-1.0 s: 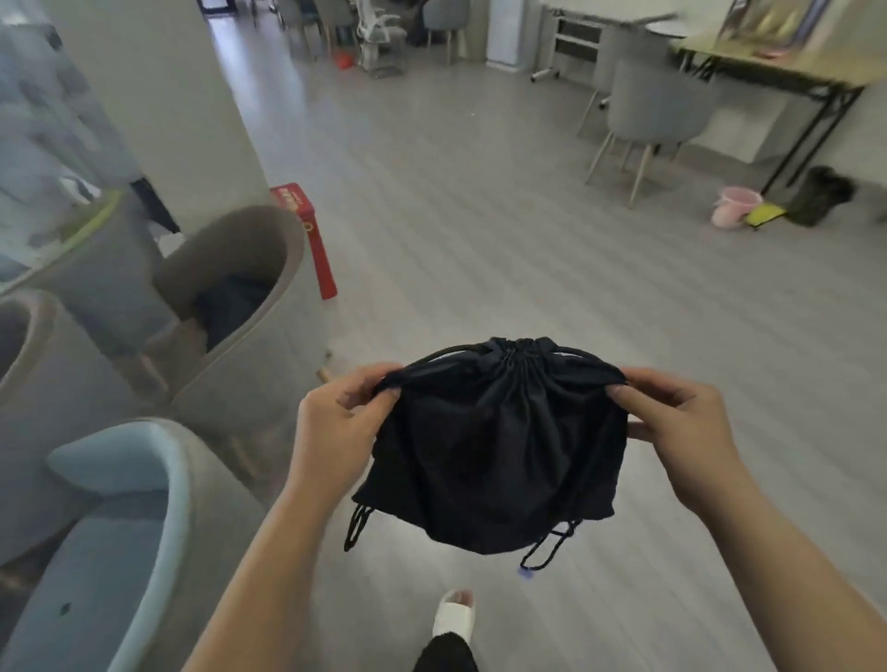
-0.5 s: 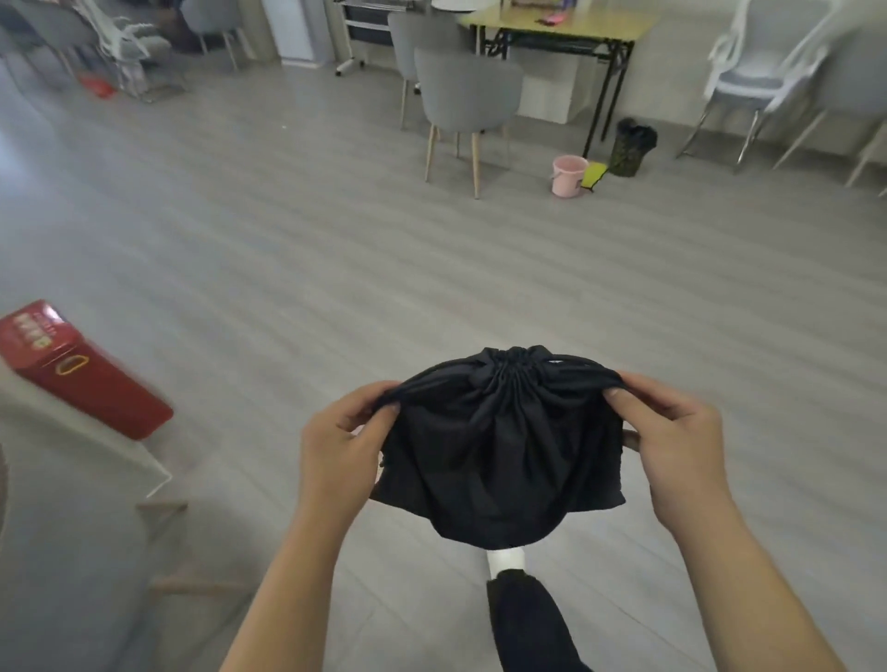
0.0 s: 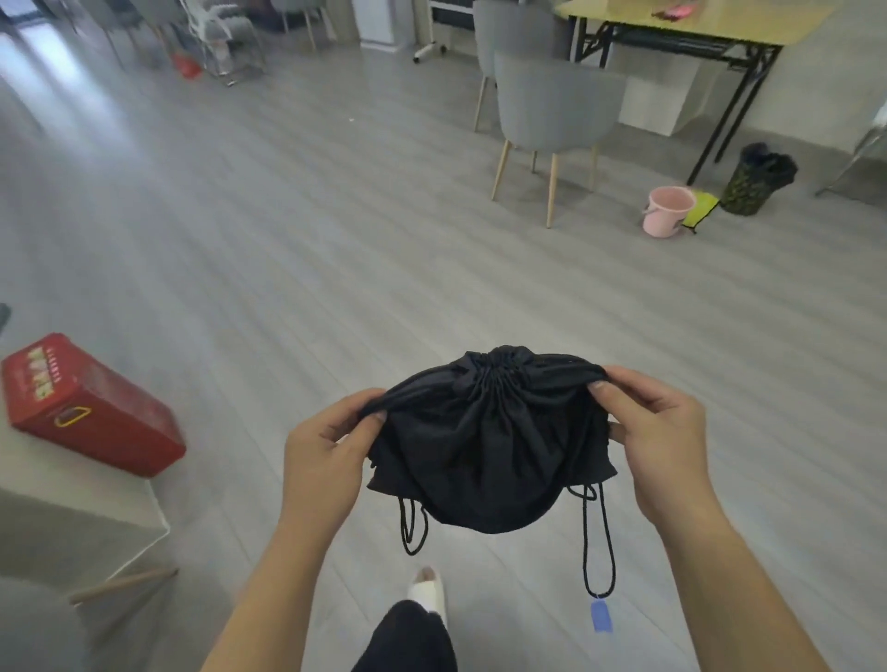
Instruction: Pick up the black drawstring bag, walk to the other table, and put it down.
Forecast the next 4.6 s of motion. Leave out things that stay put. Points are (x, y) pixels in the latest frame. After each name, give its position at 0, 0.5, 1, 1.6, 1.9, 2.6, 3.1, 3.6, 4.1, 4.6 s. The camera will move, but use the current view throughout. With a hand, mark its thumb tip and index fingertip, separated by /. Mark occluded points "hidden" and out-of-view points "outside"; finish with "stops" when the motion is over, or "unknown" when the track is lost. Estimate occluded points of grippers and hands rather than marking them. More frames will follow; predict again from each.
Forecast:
black drawstring bag: (493, 436) (464, 144) (480, 61) (423, 15) outside outside outside outside outside outside
left hand: (377, 417)/(394, 398) (403, 134)/(412, 120) (433, 59)/(443, 45) (393, 8)/(395, 3) outside outside outside outside outside outside
right hand: (593, 387)/(584, 369) (530, 113)/(524, 98) (518, 46)/(514, 30) (450, 4)/(448, 2) outside outside outside outside outside outside

